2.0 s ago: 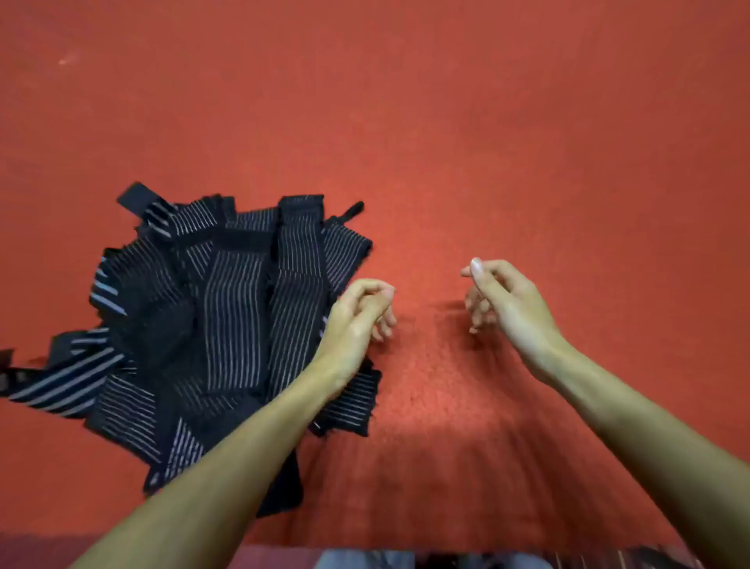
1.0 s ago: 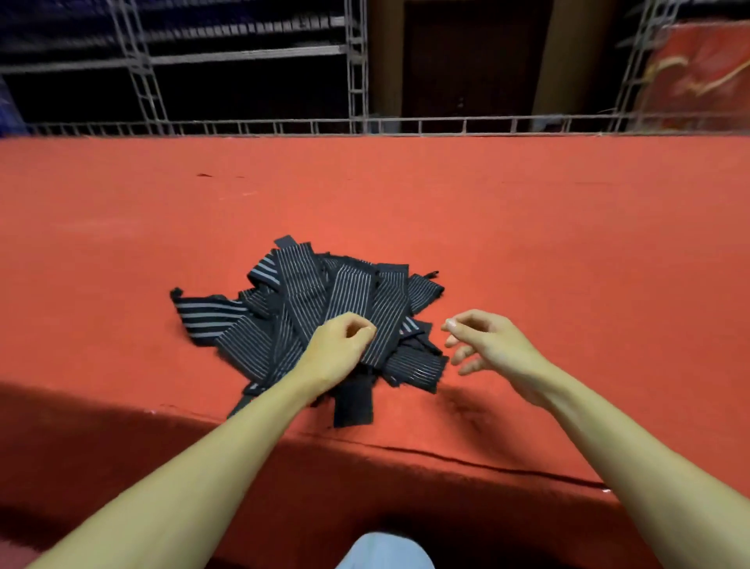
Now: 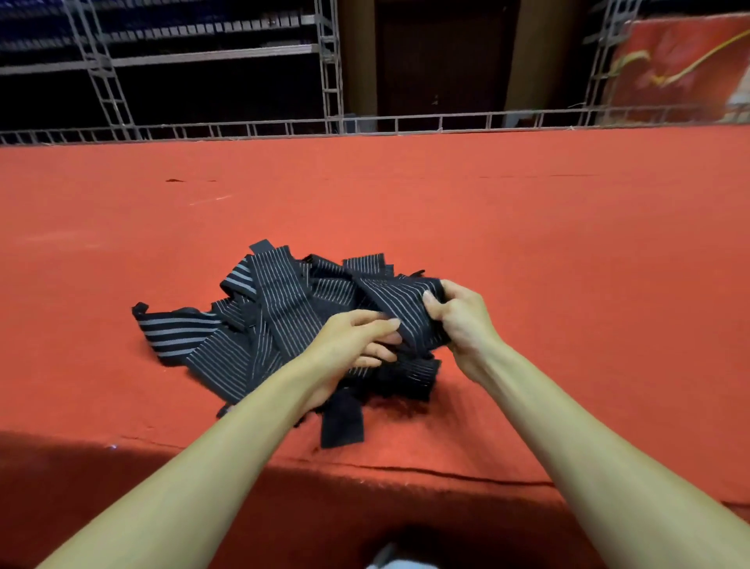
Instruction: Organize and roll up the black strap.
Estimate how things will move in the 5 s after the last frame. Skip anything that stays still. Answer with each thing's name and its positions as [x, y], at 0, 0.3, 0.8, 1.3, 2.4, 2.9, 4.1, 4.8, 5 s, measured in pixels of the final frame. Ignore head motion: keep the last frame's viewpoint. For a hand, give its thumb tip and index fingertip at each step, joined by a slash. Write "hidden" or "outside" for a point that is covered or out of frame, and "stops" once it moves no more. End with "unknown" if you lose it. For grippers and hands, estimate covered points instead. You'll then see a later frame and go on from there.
black strap with thin white stripes: [404, 307] [503, 346] [568, 417] [494, 401] [501, 406] [506, 413] [537, 426] outside outside
left hand: [396, 320]/[401, 327] [448, 330]/[450, 336] [544, 419]/[554, 422] [425, 361]/[433, 346] [430, 338]/[457, 357] [458, 376]/[463, 376] [502, 272]/[499, 268] outside outside
right hand: [421, 298]/[413, 296] [551, 352]/[537, 348] [612, 401]/[600, 408] [498, 344]/[497, 359] [496, 363]/[500, 374] [494, 362]/[497, 370] [508, 318]/[514, 292] outside outside

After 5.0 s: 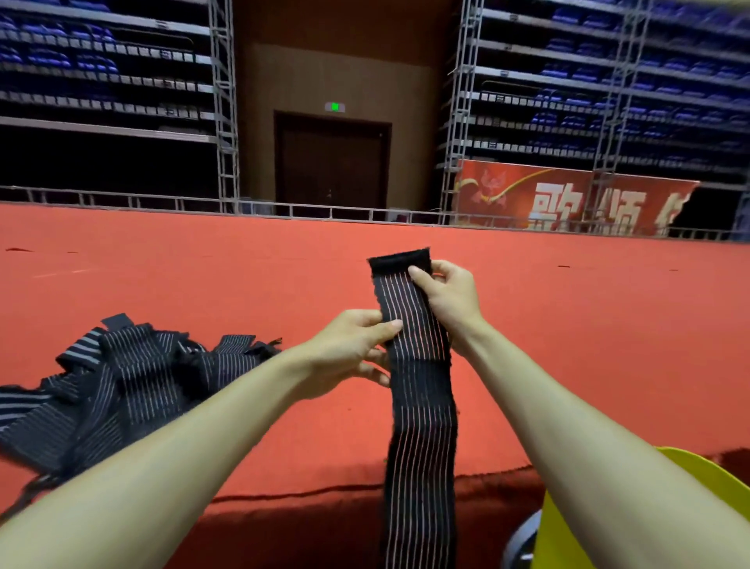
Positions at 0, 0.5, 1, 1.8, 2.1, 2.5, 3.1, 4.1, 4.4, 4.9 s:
black strap with thin white stripes: [422, 405] [413, 446] [411, 451] [413, 439] stops
black strap with thin white stripes: [235, 373] [235, 373] [235, 373] [235, 373] [227, 384] [255, 397] [259, 414] [267, 426] [271, 433] [289, 439]
left hand: [402, 322]/[412, 333] [383, 406]/[375, 417] [379, 408]/[371, 404] [188, 421]/[196, 395] [195, 420]/[197, 395] [196, 419]/[214, 380] [220, 420]/[229, 399] [262, 432]/[256, 400] [247, 412]/[245, 411] [243, 398]/[252, 380]
right hand: [411, 269]/[409, 270] [408, 365]/[403, 362] [400, 373]/[402, 371] [252, 390]/[263, 381] [249, 384]/[253, 388] [287, 390]/[287, 393] [279, 409]/[279, 402] [278, 415]/[264, 401] [281, 412]/[277, 407] [309, 417]/[317, 406]

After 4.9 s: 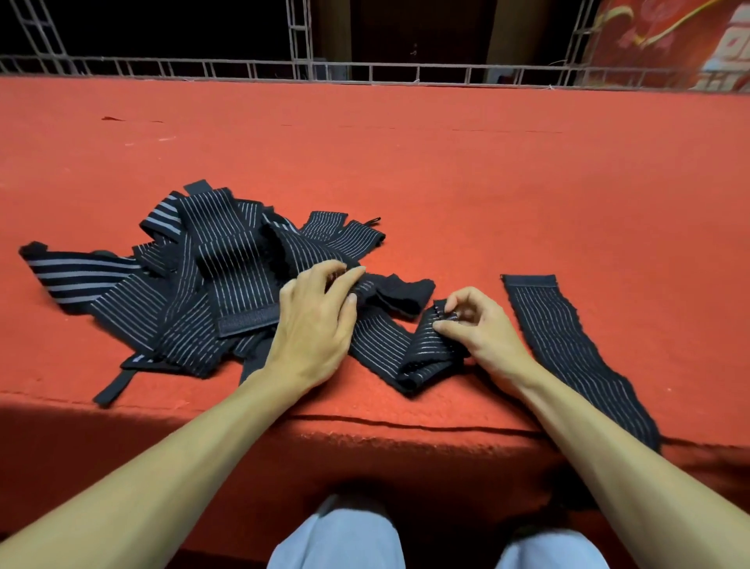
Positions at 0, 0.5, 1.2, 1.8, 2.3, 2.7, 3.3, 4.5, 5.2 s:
black strap with thin white stripes: [577, 358] [577, 358] [577, 358] [577, 358] [577, 358] [577, 358] [577, 358] [580, 390] [617, 370]
black strap with thin white stripes: [410, 352] [426, 348] [448, 340] [496, 317] [543, 364] [519, 424] [486, 380] [482, 423] [482, 423]
left hand: [350, 294]/[359, 270] [402, 312]/[418, 299] [448, 309]/[437, 325] [520, 241]/[486, 251] [615, 202]/[610, 194] [513, 292]/[528, 303] [469, 307]/[457, 310] [560, 347]/[551, 340] [598, 313]/[610, 313]
right hand: [434, 325]/[448, 313] [437, 325]/[452, 302] [471, 305]/[464, 314] [596, 210]/[587, 222] [646, 94]/[616, 135] [542, 227]/[541, 220] [487, 269]/[499, 264] [539, 290]/[553, 286] [629, 230]/[630, 231]

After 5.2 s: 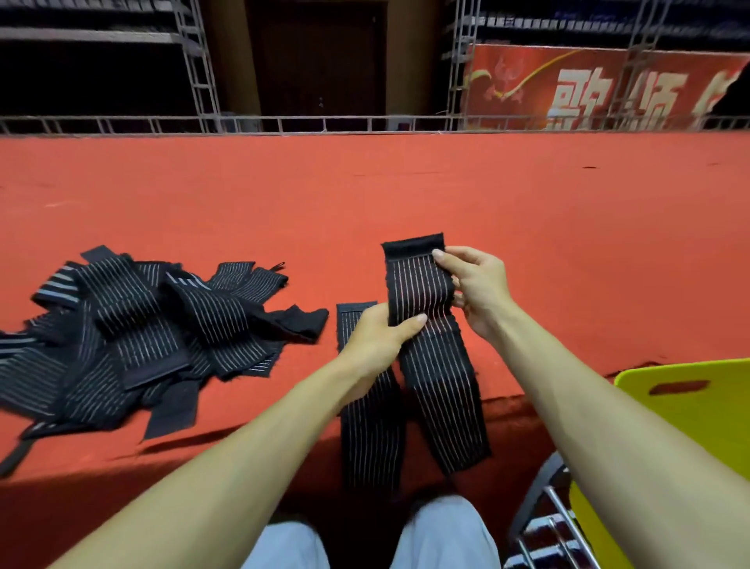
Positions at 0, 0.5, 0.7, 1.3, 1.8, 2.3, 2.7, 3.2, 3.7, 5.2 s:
black strap with thin white stripes: [434, 352] [371, 409] [359, 392] [368, 389] [371, 390] [371, 391] [364, 373] [357, 377] [353, 400] [356, 400]
black strap with thin white stripes: [373, 420] [373, 420] [380, 414] [401, 399] [406, 403] [405, 400] [395, 383] [370, 381] [366, 406] [366, 409]
left hand: [421, 315]/[428, 313] [384, 340]/[385, 330] [354, 305]/[352, 301] [342, 305]/[344, 299] [342, 304]/[339, 296] [347, 307]/[349, 301] [352, 281]/[354, 285] [346, 268]/[351, 277] [339, 324]/[338, 326] [344, 331]/[343, 319]
right hand: [433, 256]/[436, 256] [401, 268]/[396, 256] [378, 301]/[376, 295] [370, 305]/[367, 300] [369, 301]/[369, 298] [369, 308]/[369, 302] [370, 284]/[373, 274] [363, 261]/[364, 265] [348, 305]/[346, 328] [354, 332]/[356, 321]

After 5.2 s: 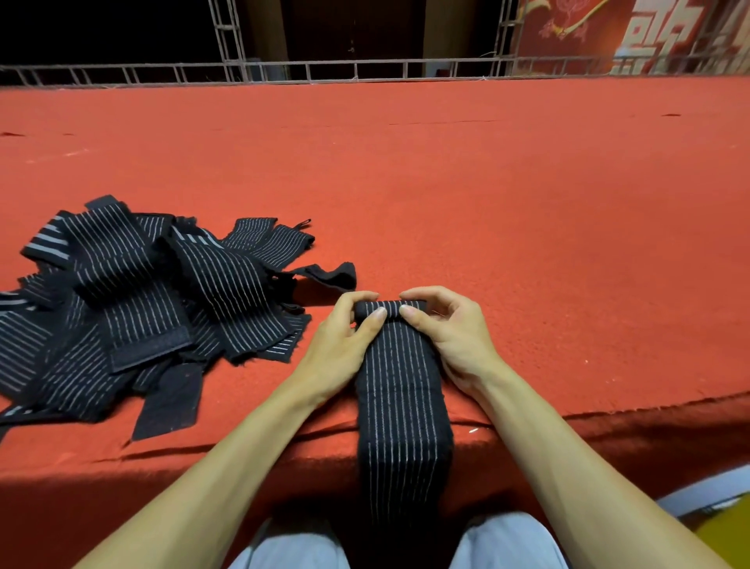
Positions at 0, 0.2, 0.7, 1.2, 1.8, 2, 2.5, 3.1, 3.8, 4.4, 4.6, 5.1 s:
black strap with thin white stripes: [402, 405] [402, 401] [403, 399] [403, 397] [401, 399] [402, 393] [395, 391] [396, 393] [402, 389] [396, 372] [391, 366] [394, 344]
black strap with thin white stripes: [409, 407] [409, 403] [410, 401] [410, 399] [408, 402] [409, 396] [404, 393] [405, 393] [410, 388] [404, 372] [398, 366] [394, 344]
left hand: [386, 311]/[385, 295] [383, 313]/[384, 300] [377, 315]/[383, 295] [376, 311]/[381, 296] [373, 321]/[378, 297] [386, 303]/[377, 285] [369, 314]/[373, 302] [387, 300]/[381, 294] [401, 297]/[390, 288] [391, 323]/[383, 297] [383, 325]/[378, 295] [389, 311]/[380, 286]
right hand: [398, 312]/[401, 298] [396, 319]/[402, 298] [401, 302]/[399, 302] [397, 323]/[400, 299] [395, 312]/[397, 299] [398, 321]/[402, 301] [397, 296]/[388, 307] [400, 324]/[404, 302] [415, 293]/[404, 292] [413, 285]/[400, 288] [401, 294]/[394, 295] [408, 330]/[408, 306]

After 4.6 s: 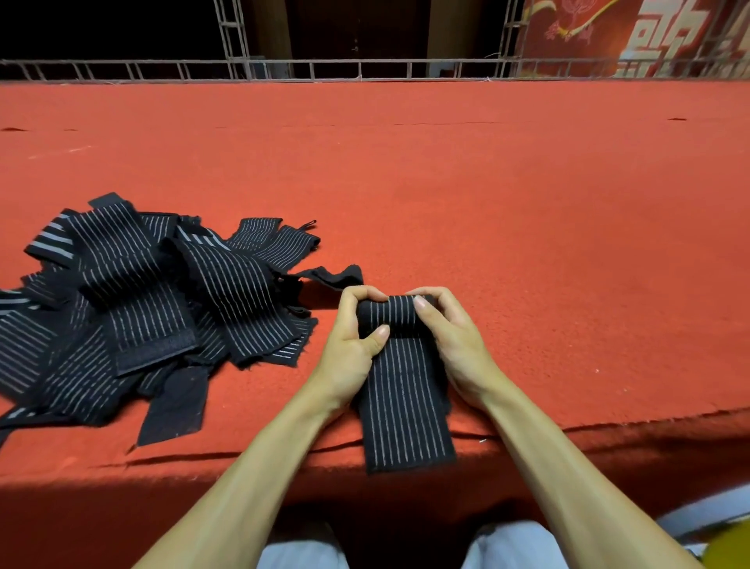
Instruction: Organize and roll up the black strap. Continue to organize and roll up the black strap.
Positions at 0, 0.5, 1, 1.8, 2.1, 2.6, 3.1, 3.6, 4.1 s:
black strap with thin white stripes: [400, 373] [403, 350] [395, 338] [389, 316] [405, 314] [513, 282] [559, 276] stops
black strap with thin white stripes: [407, 373] [403, 350] [395, 338] [389, 316] [405, 314] [513, 282] [559, 276] stops
black striped strap with plain black end: [237, 283] [237, 283] [237, 283] [237, 283] [237, 283] [237, 283] [237, 283] [237, 283] [255, 276]
left hand: [391, 331]/[387, 300] [397, 316]/[388, 291] [384, 344]/[386, 311] [378, 325]/[374, 292] [396, 328]/[391, 290] [498, 291]/[483, 264] [548, 281]/[530, 258] [354, 293]/[379, 278] [270, 329]/[285, 314]
right hand: [411, 300]/[403, 300] [417, 336]/[418, 312] [413, 294]/[401, 295] [419, 295]/[407, 288] [423, 320]/[421, 295] [529, 283]/[525, 262] [585, 280]/[590, 267] [410, 302]/[407, 278] [348, 280]/[360, 259]

